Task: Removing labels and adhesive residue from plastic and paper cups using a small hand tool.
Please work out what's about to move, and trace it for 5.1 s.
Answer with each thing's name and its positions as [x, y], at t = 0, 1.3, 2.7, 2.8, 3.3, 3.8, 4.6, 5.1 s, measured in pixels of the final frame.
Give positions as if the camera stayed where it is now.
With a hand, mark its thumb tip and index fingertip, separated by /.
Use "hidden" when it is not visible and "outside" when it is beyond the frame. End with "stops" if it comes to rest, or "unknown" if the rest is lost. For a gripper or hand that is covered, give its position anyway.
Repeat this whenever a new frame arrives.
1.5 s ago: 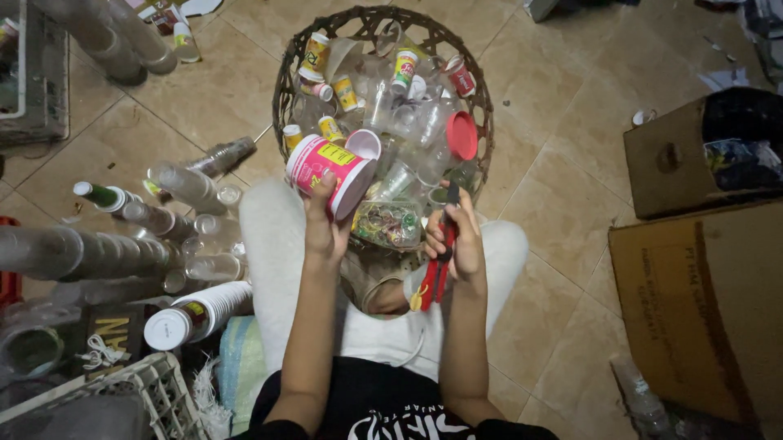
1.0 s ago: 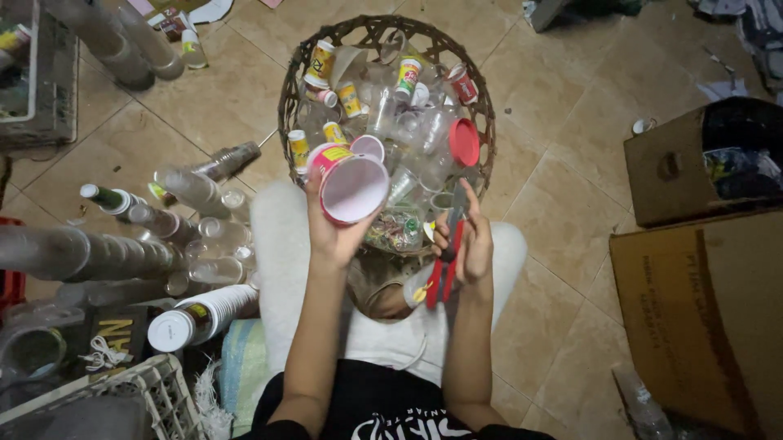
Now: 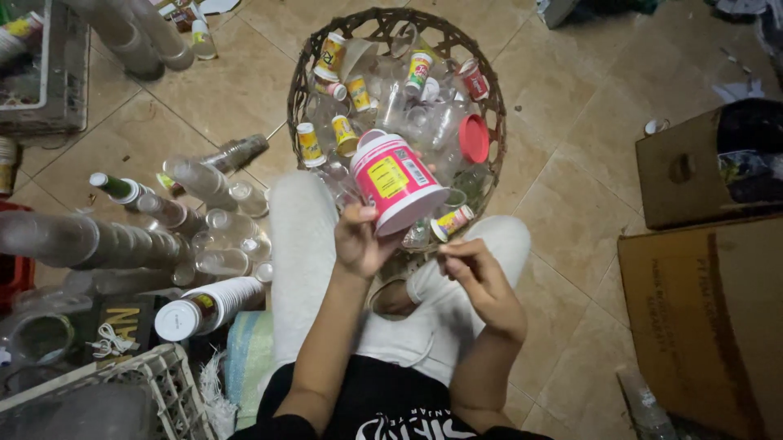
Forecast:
pink and white plastic tub: [399, 183] [390, 204] [410, 197] [409, 197] [426, 208] [441, 212] [434, 210] [425, 205]
red utility knife: hidden [452, 254] [462, 253] [460, 252] [459, 262] [473, 259] [488, 245] [456, 262]
left hand: [372, 215]/[389, 170] [369, 205]/[374, 169] [416, 216]/[393, 191] [410, 209]/[392, 186] [427, 205]/[409, 195] [450, 216]/[425, 207] [450, 215]/[424, 202] [426, 202]/[420, 200]
right hand: [452, 265]/[443, 252] [427, 240]/[428, 239] [433, 237]/[439, 238] [436, 233]/[441, 234] [417, 253]/[424, 254] [447, 236]/[452, 254] [473, 216]/[470, 236] [423, 245]/[431, 257]

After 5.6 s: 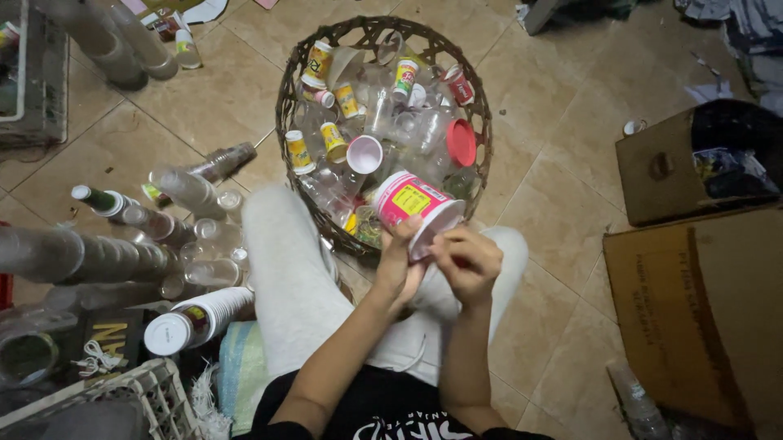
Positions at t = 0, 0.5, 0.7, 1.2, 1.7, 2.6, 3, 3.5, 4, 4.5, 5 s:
pink and white plastic tub: [418, 211] [414, 215] [414, 219] [410, 217] [407, 214] [372, 197] [386, 206] [395, 209] [406, 201] [369, 208] [351, 213]
red utility knife: [462, 260] [479, 256] [475, 268] [471, 262] [459, 257] [451, 262] [449, 259] [458, 258] [465, 258] [435, 257] [420, 261]
left hand: [420, 214]/[408, 205] [435, 233]/[412, 205] [435, 233]/[397, 193] [435, 232]/[391, 189] [424, 236]/[411, 209] [332, 183]/[363, 170] [345, 190]/[377, 181] [352, 193]/[394, 181] [371, 203]/[392, 187] [325, 188]/[362, 171] [302, 200]/[344, 176]
right hand: [429, 242]/[442, 260] [457, 229]/[455, 242] [445, 250]/[456, 266] [443, 247]/[450, 259] [430, 241]/[439, 255] [418, 252]/[429, 262] [419, 247]/[431, 259] [428, 247]/[436, 257] [437, 249]/[445, 254] [404, 252]/[416, 261] [384, 257]/[397, 266]

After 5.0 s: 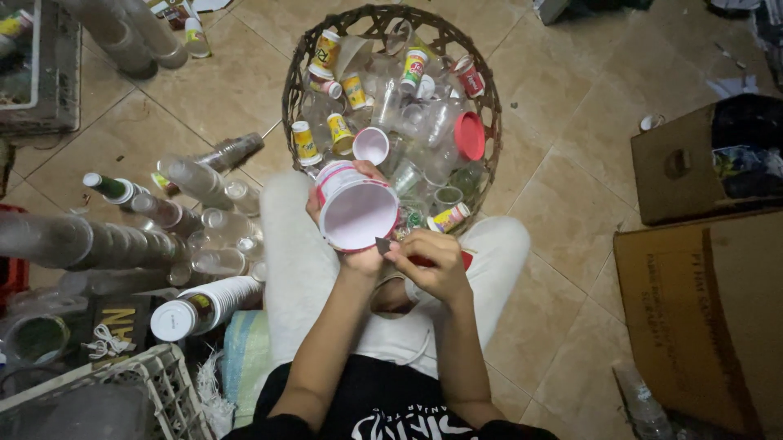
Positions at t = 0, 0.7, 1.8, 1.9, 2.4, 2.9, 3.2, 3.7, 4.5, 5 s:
pink and white plastic tub: [356, 207] [382, 205] [353, 244] [360, 245] [376, 225] [384, 207] [394, 198] [392, 191] [385, 198] [395, 206]
red utility knife: [425, 257] [449, 246] [438, 261] [440, 263] [450, 242] [458, 241] [467, 245] [457, 247] [455, 251] [458, 254]
left hand: [307, 193]/[349, 169] [340, 185]/[378, 170] [349, 211]/[364, 190] [356, 216]/[372, 190] [394, 192]/[393, 178] [330, 199]/[394, 166] [345, 196]/[390, 177] [350, 191]/[384, 172] [346, 183]/[380, 168] [356, 188]/[395, 177]
right hand: [388, 252]/[401, 261] [418, 229]/[428, 246] [410, 264]/[411, 243] [414, 263]/[413, 244] [433, 242]/[432, 223] [434, 239]/[452, 217] [438, 239]/[443, 243] [439, 252]/[446, 216] [411, 243]/[409, 234] [419, 250]/[417, 242]

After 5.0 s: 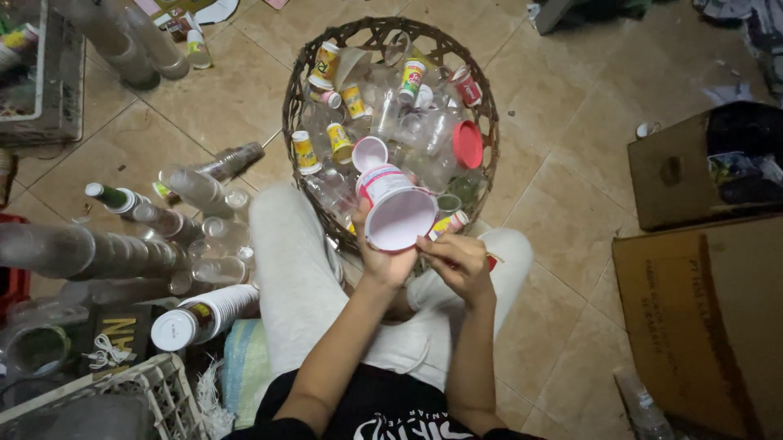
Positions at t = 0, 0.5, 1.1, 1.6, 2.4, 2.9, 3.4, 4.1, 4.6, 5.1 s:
pink and white plastic tub: [396, 209] [399, 207] [403, 205] [408, 203] [382, 198] [379, 195] [391, 192] [389, 209] [391, 211] [403, 215]
left hand: [357, 191]/[396, 180] [363, 193]/[401, 176] [372, 195]/[399, 181] [385, 186]/[403, 183] [349, 177]/[377, 173] [343, 176]/[373, 169] [353, 182]/[381, 174] [349, 187]/[397, 176] [357, 192]/[395, 177] [368, 192]/[406, 184]
right hand: [420, 252]/[417, 245] [423, 248]/[420, 235] [428, 236]/[426, 224] [444, 231]/[439, 225] [468, 217]/[469, 185] [459, 228]/[453, 206] [420, 252]/[425, 240] [409, 254]/[415, 253] [414, 253]/[421, 253] [429, 255]/[436, 256]

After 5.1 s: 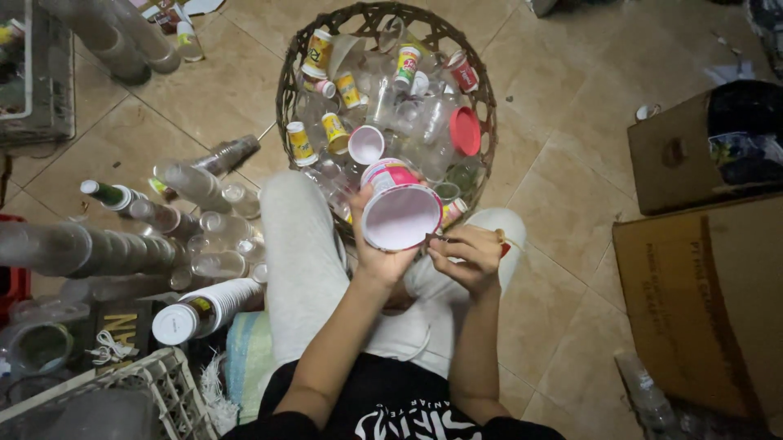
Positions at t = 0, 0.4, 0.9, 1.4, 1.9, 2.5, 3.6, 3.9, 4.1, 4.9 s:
pink and white plastic tub: [400, 207] [396, 202] [402, 199] [390, 200] [402, 209] [405, 212] [387, 206] [383, 204] [387, 201] [391, 203]
red utility knife: [470, 246] [474, 243] [463, 249] [449, 242] [461, 237] [469, 240] [444, 243] [440, 240] [443, 242] [447, 238]
left hand: [364, 183]/[403, 175] [360, 178]/[393, 175] [367, 184]/[401, 176] [351, 170]/[386, 164] [372, 186]/[395, 181] [378, 192]/[397, 178] [360, 188]/[379, 171] [359, 185]/[374, 165] [362, 182]/[378, 162] [366, 181]/[381, 167]
right hand: [427, 247]/[435, 247] [424, 240]/[436, 245] [428, 240]/[436, 250] [412, 242]/[416, 242] [427, 227]/[436, 234] [436, 228]/[447, 238] [415, 233]/[422, 240] [410, 231]/[418, 238] [411, 230]/[419, 236] [420, 226]/[427, 238]

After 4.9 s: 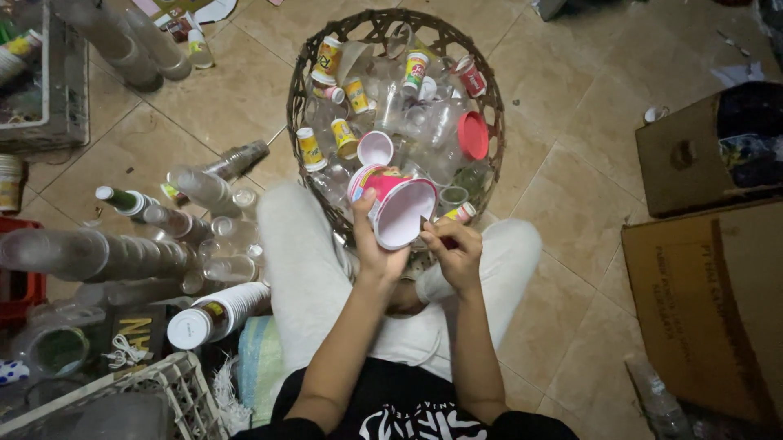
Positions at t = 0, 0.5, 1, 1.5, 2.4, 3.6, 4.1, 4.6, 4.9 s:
pink and white plastic tub: [393, 207] [389, 211] [394, 211] [400, 208] [362, 197] [377, 185] [384, 195] [397, 198] [409, 202]
red utility knife: [449, 241] [448, 239] [460, 244] [464, 243] [454, 242] [461, 246] [450, 241] [469, 241] [480, 242]
left hand: [368, 186]/[383, 171] [353, 198]/[384, 176] [365, 198]/[388, 171] [377, 184]/[393, 174] [331, 171]/[349, 167] [346, 169]/[366, 166] [343, 174]/[383, 171] [365, 177]/[393, 179] [388, 181]/[410, 184]
right hand: [422, 230]/[429, 242] [419, 239]/[432, 225] [429, 235]/[434, 226] [430, 230]/[435, 224] [416, 226]/[412, 220] [443, 206]/[440, 182] [421, 235]/[422, 216] [433, 234]/[432, 225] [445, 232]/[444, 222]

